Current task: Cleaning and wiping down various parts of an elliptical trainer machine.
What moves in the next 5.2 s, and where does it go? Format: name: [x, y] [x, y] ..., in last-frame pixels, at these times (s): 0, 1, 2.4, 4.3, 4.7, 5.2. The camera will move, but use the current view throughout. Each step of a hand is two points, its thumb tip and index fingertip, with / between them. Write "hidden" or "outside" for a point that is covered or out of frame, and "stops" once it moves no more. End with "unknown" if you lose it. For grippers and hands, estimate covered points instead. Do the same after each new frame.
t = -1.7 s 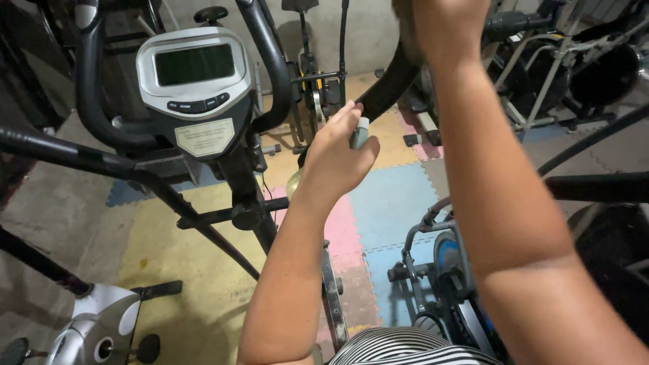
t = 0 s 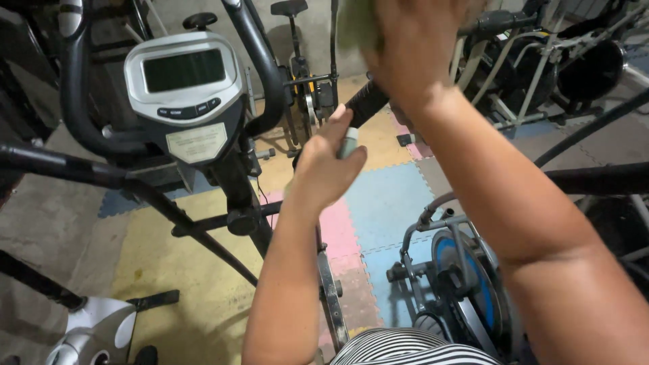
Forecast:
clear yellow-green spray bottle with white nozzle: [324, 167] [311, 239] [278, 194] [343, 145] [345, 156] [375, 171]
yellow-green and gray cleaning cloth: hidden [334, 87] [341, 126] hidden hidden [433, 95]
left hand: [361, 148]/[346, 109] [320, 200]/[292, 168] [332, 160]/[325, 128] [383, 93]/[370, 55] [383, 114]/[375, 79] [422, 148]/[418, 147]

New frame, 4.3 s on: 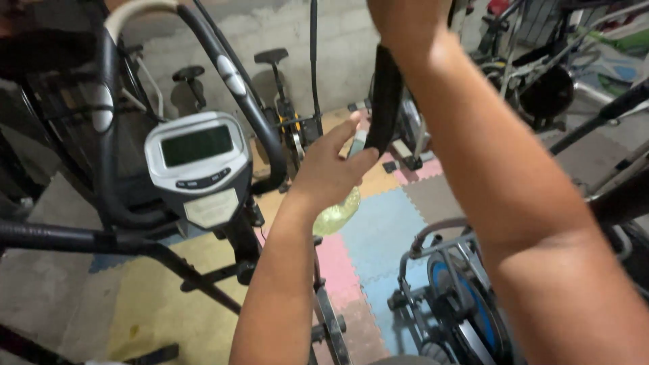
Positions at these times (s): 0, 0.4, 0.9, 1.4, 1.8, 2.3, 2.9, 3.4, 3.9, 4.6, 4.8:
clear yellow-green spray bottle with white nozzle: [339, 203] [341, 212] [371, 223] [483, 219] [460, 209] [517, 231] [558, 274] [521, 296] [521, 286] [525, 282] [523, 290]
yellow-green and gray cleaning cloth: hidden hidden [419, 145] [645, 225] outside [615, 175] [628, 158] [638, 143] [615, 188] outside outside
left hand: [374, 153]/[357, 115] [376, 171]/[363, 135] [415, 198]/[411, 195] [526, 223]/[534, 171] [545, 216]/[547, 184] [550, 224]/[539, 191] [600, 259]/[569, 206] [555, 262]/[525, 222] [550, 259]/[522, 221] [551, 253]/[528, 216] [548, 259]/[524, 223]

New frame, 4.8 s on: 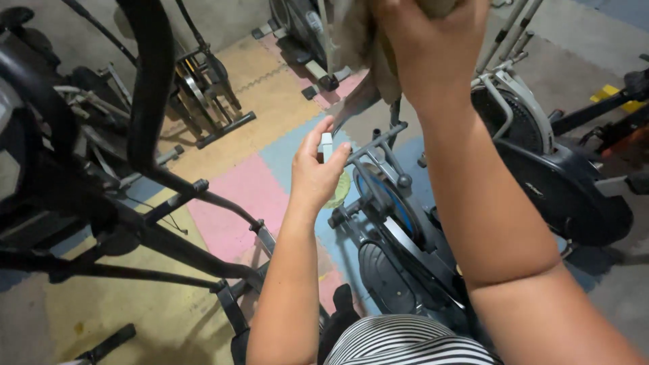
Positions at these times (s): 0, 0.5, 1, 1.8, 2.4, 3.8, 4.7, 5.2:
clear yellow-green spray bottle with white nozzle: [335, 180] [331, 188] [333, 187] [328, 195] [325, 186] [321, 184] [424, 229] [438, 237]
yellow-green and gray cleaning cloth: [380, 35] [370, 79] [353, 101] [372, 152] [353, 114] [353, 127] [605, 234] [544, 288]
left hand: [347, 147]/[330, 119] [343, 154]/[326, 129] [348, 160]/[333, 134] [343, 163]/[327, 141] [340, 156]/[327, 135] [334, 169]/[325, 151] [460, 212]/[456, 190] [453, 231]/[460, 224]
right hand: outside [344, 72]/[360, 58] [348, 100]/[354, 91] [414, 110]/[370, 116] [369, 96]/[360, 104] [368, 113]/[362, 113] outside/[636, 206] [530, 282]/[545, 288]

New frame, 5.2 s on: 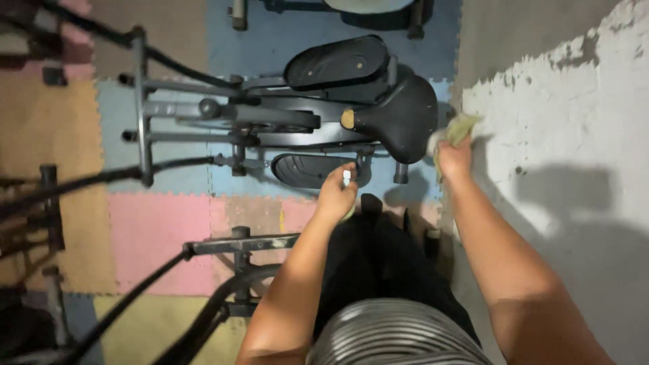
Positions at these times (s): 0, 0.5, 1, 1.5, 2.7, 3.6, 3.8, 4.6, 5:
clear yellow-green spray bottle with white nozzle: [347, 201] [328, 182] [306, 152] [304, 151] [302, 170] [309, 168] [310, 165] [328, 224] [327, 227]
yellow-green and gray cleaning cloth: [453, 135] [415, 103] [402, 91] [388, 91] [375, 93] [375, 105] [390, 139] [402, 163] [363, 135]
left hand: [352, 184]/[351, 166] [343, 173]/[341, 159] [336, 142]/[334, 124] [347, 143]/[345, 126] [351, 153]/[344, 134] [354, 150]/[350, 131] [355, 148]/[354, 126] [360, 213]/[352, 188] [362, 214]/[353, 192]
right hand: [441, 143]/[454, 131] [388, 122]/[411, 101] [385, 119]/[390, 97] [373, 112]/[380, 91] [374, 116]/[376, 95] [368, 133]/[363, 117] [389, 176]/[382, 160] [400, 196]/[389, 183] [358, 166]/[339, 151]

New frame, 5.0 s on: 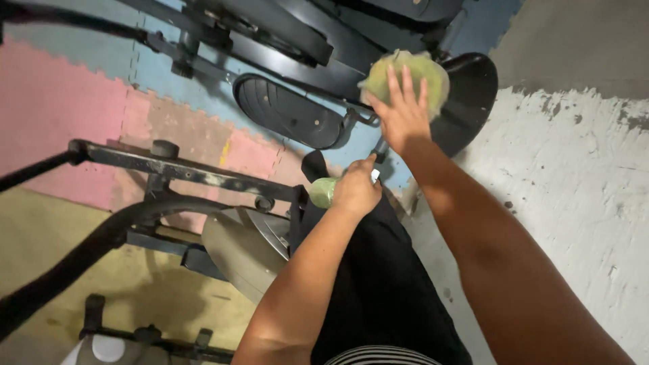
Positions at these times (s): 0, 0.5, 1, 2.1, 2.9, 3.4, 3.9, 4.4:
clear yellow-green spray bottle with white nozzle: [331, 191] [337, 197] [334, 200] [342, 194] [295, 129] [295, 129] [295, 126] [294, 123]
yellow-green and gray cleaning cloth: [408, 85] [404, 127] [387, 81] [417, 87] [410, 75] [402, 108] [370, 65] [385, 65]
left hand: [378, 184]/[373, 155] [382, 186]/[376, 157] [376, 181]/[367, 155] [380, 173]/[370, 148] [348, 113]/[347, 74] [352, 112]/[350, 76] [351, 119]/[348, 90] [350, 124]/[352, 91]
right hand: [387, 123]/[369, 97] [387, 167]/[376, 144] [378, 133]/[357, 111] [400, 120]/[389, 92] [397, 88]/[422, 51] [384, 138]/[383, 112] [360, 66]/[355, 57] [372, 78]/[368, 72]

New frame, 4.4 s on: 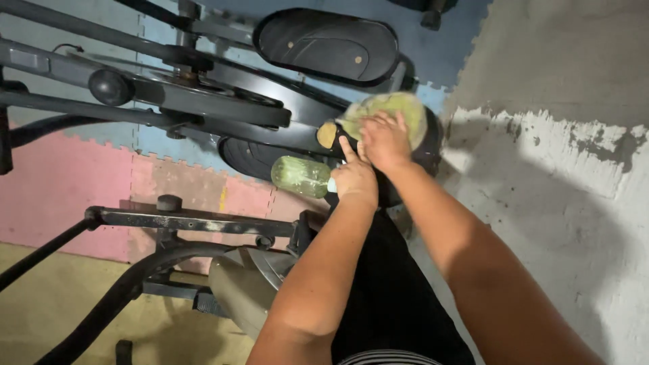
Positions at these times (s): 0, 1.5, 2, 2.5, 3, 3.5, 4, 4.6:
clear yellow-green spray bottle with white nozzle: [305, 177] [324, 242] [329, 256] [331, 257] [334, 262] [331, 254] [334, 235] [325, 194]
yellow-green and gray cleaning cloth: [386, 120] [345, 126] [351, 153] [374, 182] [362, 169] [353, 147] [397, 185] [406, 121]
left hand: [359, 175]/[357, 144] [359, 232]/[341, 197] [363, 238]/[344, 209] [364, 237]/[347, 211] [364, 239]/[350, 212] [369, 233]/[352, 206] [375, 221]/[364, 192] [368, 187]/[361, 150]
right hand: [376, 132]/[372, 127] [341, 154]/[331, 129] [351, 188]/[336, 169] [384, 214]/[366, 201] [370, 204]/[355, 187] [357, 182]/[337, 165] [394, 220]/[381, 201] [395, 142]/[398, 118]

